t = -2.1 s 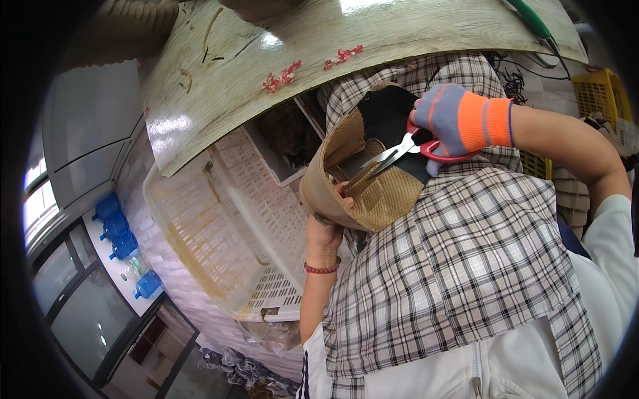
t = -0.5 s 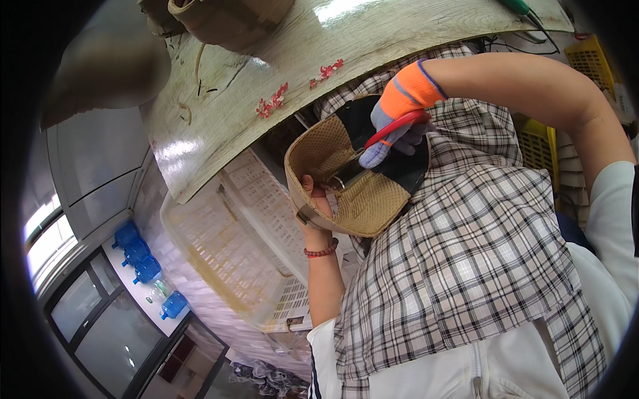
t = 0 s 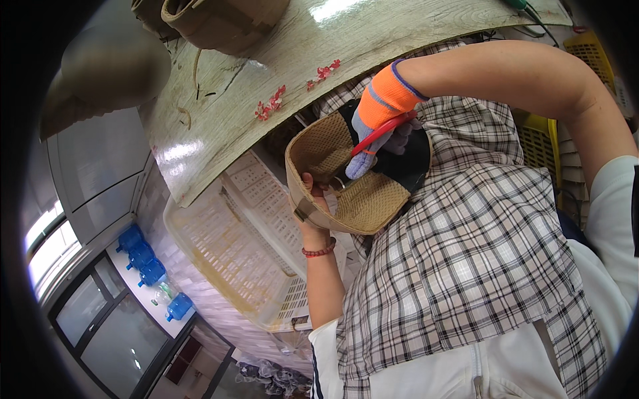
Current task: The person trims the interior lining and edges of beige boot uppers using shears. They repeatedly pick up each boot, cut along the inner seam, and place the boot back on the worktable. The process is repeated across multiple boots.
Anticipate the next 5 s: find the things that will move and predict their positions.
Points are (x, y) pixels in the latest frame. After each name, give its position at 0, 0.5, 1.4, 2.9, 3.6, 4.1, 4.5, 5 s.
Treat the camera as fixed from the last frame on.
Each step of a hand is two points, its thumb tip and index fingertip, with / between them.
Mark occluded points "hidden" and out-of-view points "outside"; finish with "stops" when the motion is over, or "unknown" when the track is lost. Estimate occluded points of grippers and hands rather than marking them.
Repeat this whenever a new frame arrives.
red-handled shears: (361, 148) (400, 153) (427, 108) (405, 103) (390, 105) (360, 115) (364, 107) (379, 91)
beige boot upper: (351, 172) (353, 167) outside (223, 12) stops
beige boot upper: (151, 17) (151, 17) (151, 17) (359, 156) (358, 143) (355, 150) (358, 151) (349, 152)
left hand: (303, 176)/(303, 162) (323, 191)/(318, 184) outside (303, 219)/(317, 189) (314, 153)/(311, 139) (310, 162)/(310, 141) (306, 162)/(307, 142) (304, 164)/(301, 145)
right hand: (357, 175)/(406, 151) (409, 179)/(434, 150) (430, 129)/(433, 130) (426, 101)/(413, 79) (408, 101)/(397, 85) (380, 108)/(367, 92) (385, 105)/(377, 91) (396, 92)/(387, 76)

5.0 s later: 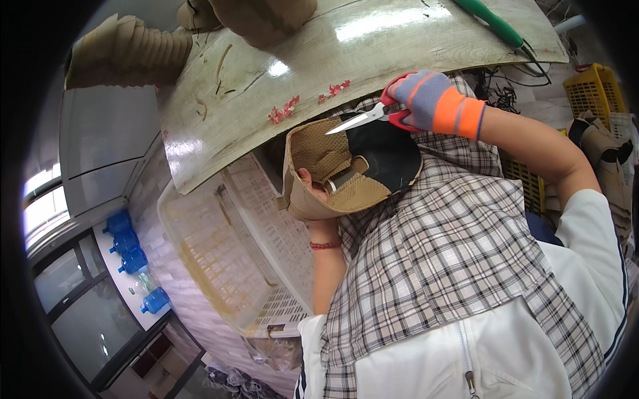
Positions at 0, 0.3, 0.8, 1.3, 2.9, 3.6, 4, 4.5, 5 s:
red-handled shears: (379, 113) (403, 166) (400, 172) (371, 181) (387, 173) (374, 183) (374, 159) (361, 162) (361, 166)
beige boot upper: (345, 167) (349, 177) (353, 186) (350, 190) (353, 187) (354, 186) (352, 180) (348, 185) (348, 184)
left hand: (304, 169)/(304, 152) (327, 208)/(331, 200) (338, 216)/(332, 208) (339, 221)/(339, 207) (343, 220)/(341, 203) (341, 219)/(339, 205) (309, 185)/(305, 172) (305, 183)/(302, 171) (303, 180)/(305, 173)
right hand: (394, 115)/(389, 100) (420, 169)/(413, 151) (417, 170)/(411, 156) (389, 174)/(380, 161) (410, 197)/(415, 156) (393, 206)/(404, 169) (372, 169)/(417, 169) (355, 178)/(403, 176) (354, 189)/(396, 173)

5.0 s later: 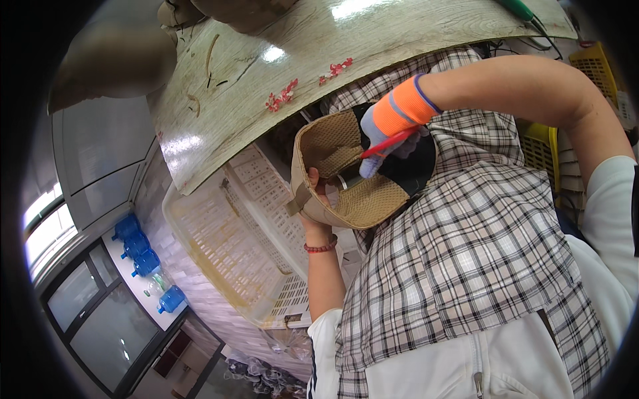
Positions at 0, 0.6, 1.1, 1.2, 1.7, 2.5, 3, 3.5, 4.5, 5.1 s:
red-handled shears: (370, 152) (399, 140) (390, 140) (383, 142) (418, 122) (415, 108) (410, 103) (436, 105) (399, 110) (393, 112)
beige boot upper: (356, 170) (363, 157) (363, 162) (360, 163) (272, 212) outside (260, 6) stops
beige boot upper: (178, 13) (178, 13) (178, 13) (178, 13) (178, 13) (171, 5) (167, 1) (52, 123) (363, 154) (361, 153)
left hand: (309, 170)/(310, 162) (319, 155)/(317, 140) (321, 158)/(323, 149) (320, 159)/(323, 151) (247, 232)/(239, 211) unknown
right hand: (365, 177)/(409, 156) (397, 122)/(443, 161) (394, 146)/(430, 151) (388, 146)/(426, 152) (433, 140)/(424, 134) (433, 122)/(426, 133) (431, 122)/(429, 133) (434, 116)/(425, 119) (419, 107)/(406, 91) (411, 107)/(400, 91)

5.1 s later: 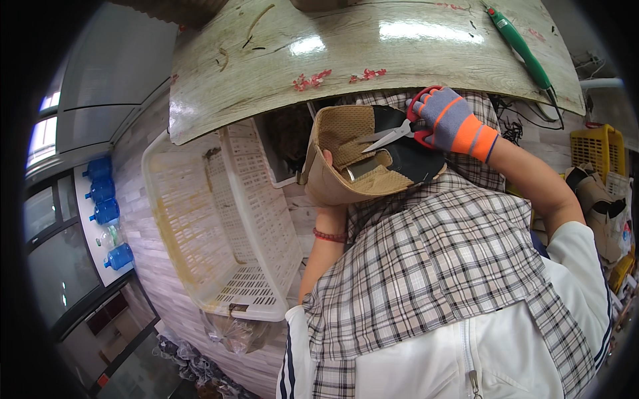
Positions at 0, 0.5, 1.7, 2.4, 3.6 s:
red-handled shears: (405, 130) (417, 124) (403, 125) (410, 173) (383, 175)
beige boot upper: (363, 157) (363, 156) (356, 163) (360, 178) (356, 181)
left hand: (330, 156)/(323, 141) (326, 151)/(322, 140) (311, 161)/(312, 151) (337, 206)/(334, 194) (338, 207)/(338, 194)
right hand: (422, 131)/(418, 114) (432, 133)/(430, 117) (419, 134)/(416, 116) (427, 179)/(422, 162) (407, 173)/(399, 158)

